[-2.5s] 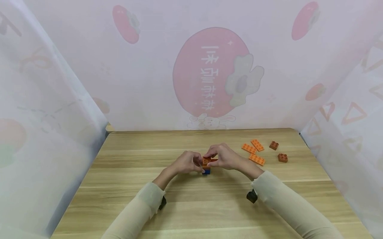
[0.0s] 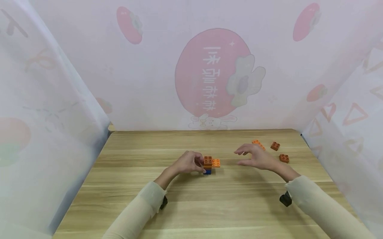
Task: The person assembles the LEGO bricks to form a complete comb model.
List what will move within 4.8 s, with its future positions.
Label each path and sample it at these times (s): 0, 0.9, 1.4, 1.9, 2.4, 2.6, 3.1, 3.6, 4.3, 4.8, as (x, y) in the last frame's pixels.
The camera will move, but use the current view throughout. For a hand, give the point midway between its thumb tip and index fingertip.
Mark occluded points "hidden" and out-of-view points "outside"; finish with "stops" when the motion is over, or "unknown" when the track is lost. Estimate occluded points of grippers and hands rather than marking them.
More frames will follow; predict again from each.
orange 2x4 LEGO plate: (258, 159) (258, 159) (258, 159) (257, 159) (257, 160) (257, 161) (256, 162) (253, 160) (244, 156) (237, 155)
right hand: (228, 157) (242, 157) (245, 157) (247, 158) (245, 160) (245, 160) (244, 161) (242, 158) (232, 156) (225, 155)

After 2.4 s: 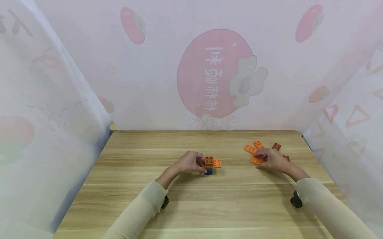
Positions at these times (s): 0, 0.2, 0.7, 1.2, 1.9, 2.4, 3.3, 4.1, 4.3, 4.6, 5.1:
orange 2x4 LEGO plate: (259, 161) (258, 162) (258, 162) (255, 160) (246, 157) (238, 155) (223, 157) (215, 158) stops
right hand: (247, 160) (246, 161) (245, 161) (243, 159) (234, 157) (227, 155) (211, 157) (203, 159) stops

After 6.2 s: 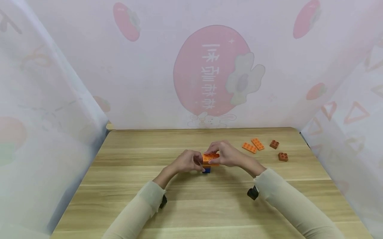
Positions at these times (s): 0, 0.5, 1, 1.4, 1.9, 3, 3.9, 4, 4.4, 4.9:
right hand: (199, 158) (199, 158) (200, 156) (206, 155) (217, 155) (244, 151) (263, 151) (265, 152) (270, 155) (272, 156)

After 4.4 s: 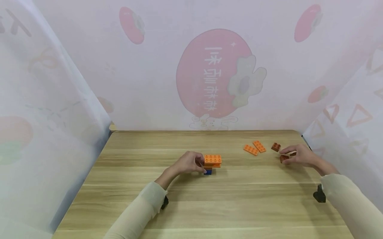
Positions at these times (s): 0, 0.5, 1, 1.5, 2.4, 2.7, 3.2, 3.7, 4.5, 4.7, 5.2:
brown 2x2 LEGO brick: (285, 159) (285, 159) (284, 159) (284, 159) (271, 157) (264, 157) (250, 157) (236, 157) (215, 155) (213, 155) (210, 156)
right hand: (272, 157) (274, 159) (274, 159) (274, 158) (262, 157) (254, 157) (241, 157) (227, 156) (207, 155) (204, 155) (201, 156)

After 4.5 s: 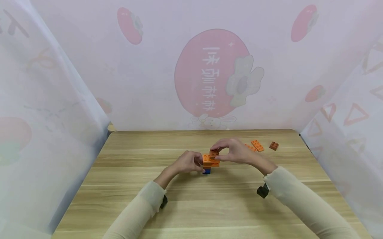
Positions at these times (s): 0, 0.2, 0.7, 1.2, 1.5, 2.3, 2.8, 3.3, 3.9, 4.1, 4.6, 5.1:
right hand: (205, 154) (203, 155) (199, 156) (199, 156) (198, 156) (198, 157) (198, 157) (198, 157) (205, 151) (209, 149) (221, 144) (232, 143)

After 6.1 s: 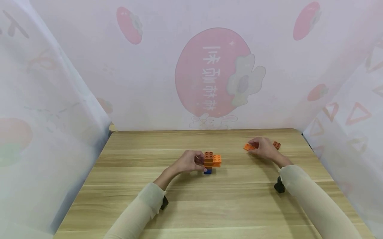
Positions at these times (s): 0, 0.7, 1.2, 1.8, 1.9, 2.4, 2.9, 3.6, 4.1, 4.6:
orange 2x4 LEGO plate: (251, 148) (251, 148) (250, 147) (248, 146) (247, 146) (242, 145) (235, 146) (224, 149) (217, 152) (214, 154)
right hand: (240, 147) (240, 148) (239, 147) (236, 145) (236, 145) (230, 145) (224, 146) (213, 150) (206, 152) (203, 153)

